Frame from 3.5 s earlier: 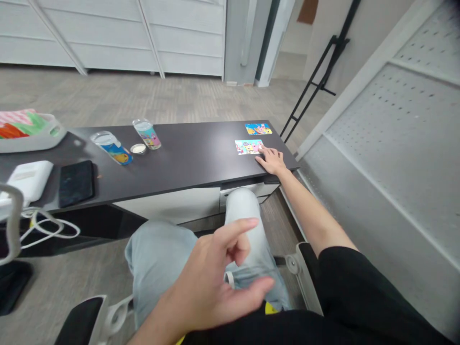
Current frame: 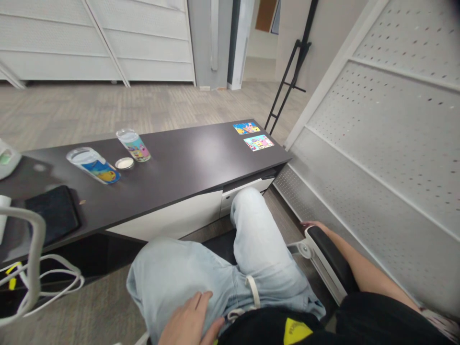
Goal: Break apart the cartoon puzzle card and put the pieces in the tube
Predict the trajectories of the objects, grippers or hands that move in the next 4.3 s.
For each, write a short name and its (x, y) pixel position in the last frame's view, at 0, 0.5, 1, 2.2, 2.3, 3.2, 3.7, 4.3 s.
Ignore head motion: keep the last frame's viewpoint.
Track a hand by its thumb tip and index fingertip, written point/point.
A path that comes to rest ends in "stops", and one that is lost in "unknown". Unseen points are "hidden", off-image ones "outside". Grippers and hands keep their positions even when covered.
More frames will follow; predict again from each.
blue cartoon jigsaw puzzle: (247, 127) (247, 127) (242, 129) (190, 165) (190, 165) (193, 165) (195, 163) (198, 160)

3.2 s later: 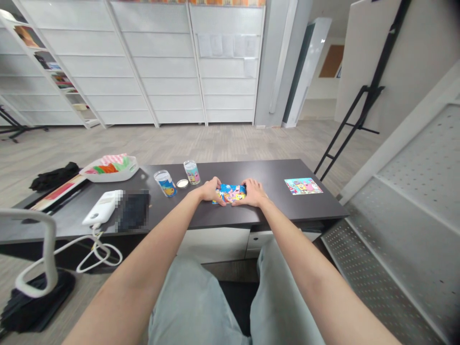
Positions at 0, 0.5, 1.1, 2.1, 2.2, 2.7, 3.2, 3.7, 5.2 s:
blue cartoon jigsaw puzzle: (232, 194) (234, 192) (238, 190) (239, 189) (239, 188) (239, 187) (242, 188) (248, 192) (248, 190)
left hand: (225, 197)/(222, 188) (230, 193)/(228, 187) (239, 192)/(237, 183) (242, 191)/(240, 185) (242, 192)/(241, 185) (239, 193)/(236, 179) (241, 190)/(242, 188) (245, 196)/(244, 184) (244, 199)/(246, 187)
right hand: (232, 205)/(236, 187) (232, 205)/(237, 188) (232, 202)/(233, 187) (235, 201)/(236, 186) (235, 201)/(237, 186) (235, 200)/(239, 181) (242, 192)/(243, 184) (247, 201)/(254, 189) (247, 198)/(250, 185)

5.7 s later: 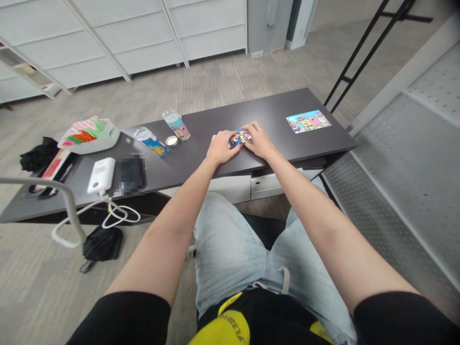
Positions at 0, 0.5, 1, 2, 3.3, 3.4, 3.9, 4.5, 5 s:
left hand: (238, 146)/(238, 136) (234, 144)/(238, 137) (236, 149)/(238, 138) (234, 147)/(237, 138) (236, 148)/(236, 140) (236, 147)/(236, 140) (234, 145)/(235, 143) (233, 141)/(233, 133) (231, 139)/(235, 137)
right hand: (247, 142)/(238, 132) (239, 149)/(241, 138) (240, 147)/(241, 136) (242, 146)/(242, 139) (242, 147)/(238, 137) (241, 146)/(238, 136) (241, 144)/(240, 142) (245, 139)/(241, 132) (240, 145)/(241, 135)

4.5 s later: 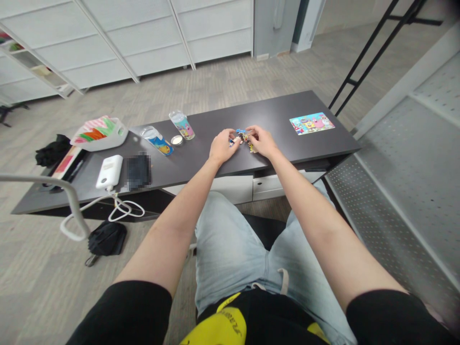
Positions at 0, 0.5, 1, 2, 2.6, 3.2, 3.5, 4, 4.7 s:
blue cartoon jigsaw puzzle: (242, 139) (244, 138) (234, 143) (234, 143) (240, 142) (237, 143) (236, 144) (237, 144) (234, 127)
clear tube with blue and yellow label: (157, 141) (157, 141) (157, 141) (155, 140) (159, 143) (166, 143) (171, 142) (193, 141) (210, 141)
left hand: (237, 141)/(236, 133) (235, 139)/(238, 138) (216, 117)/(232, 120) (184, 144)/(156, 132) (169, 145)/(150, 142) (177, 146)/(160, 141) (181, 145)/(165, 139) (200, 148)/(186, 134) (212, 149)/(206, 131)
right hand: (248, 139)/(244, 133) (243, 146)/(244, 136) (228, 160)/(239, 126) (227, 150)/(224, 142) (233, 141)/(231, 140) (232, 147)/(235, 140) (232, 147)/(237, 145) (237, 142)/(235, 143) (224, 112)/(233, 125)

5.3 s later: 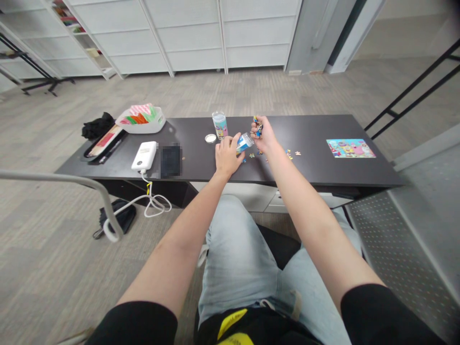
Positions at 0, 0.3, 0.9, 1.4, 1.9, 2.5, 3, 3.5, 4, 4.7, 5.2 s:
blue cartoon jigsaw puzzle: (257, 127) (253, 126) (249, 125) (248, 134) (274, 156) (248, 156) (255, 154) (265, 152) (262, 152) (261, 151) (265, 155)
clear tube with blue and yellow label: (243, 144) (243, 144) (241, 144) (240, 144) (233, 138) (219, 137) (220, 139) stops
left hand: (241, 152)/(239, 134) (240, 152)/(238, 134) (240, 151)/(236, 134) (239, 151)/(235, 134) (241, 142)/(227, 135) (225, 135)/(217, 139) (228, 137)/(219, 137) (229, 137)/(220, 138) stops
right hand: (252, 105)/(256, 121) (249, 107)/(253, 122) (248, 104)/(250, 122) (258, 104)/(248, 122) (278, 113)/(274, 115) (235, 162)/(246, 143) (250, 153)/(252, 151) (258, 160)/(265, 148) (259, 157)/(265, 150) (260, 155)/(264, 153) (259, 160)/(265, 152)

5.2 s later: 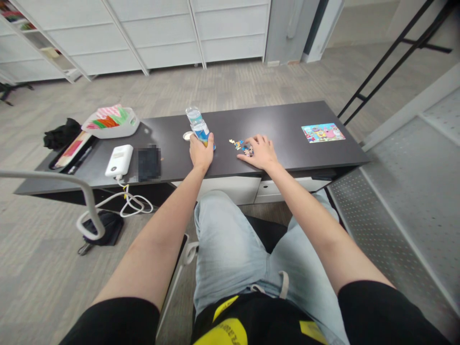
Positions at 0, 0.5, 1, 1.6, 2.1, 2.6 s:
blue cartoon jigsaw puzzle: (244, 148) (241, 146) (243, 145) (241, 145) (240, 145) (257, 157)
clear tube with blue and yellow label: (202, 134) (202, 134) (203, 134) (204, 133) (211, 133) (222, 138)
left hand: (210, 135)/(201, 136) (210, 135)/(201, 136) (210, 134)/(202, 136) (212, 135)/(203, 136) (220, 138)/(208, 134) (229, 145)/(218, 134)
right hand: (240, 154)/(245, 145) (244, 152)/(247, 154) (247, 151)/(246, 152) (245, 152)/(247, 158) (247, 151)/(249, 158) (255, 111)/(262, 128)

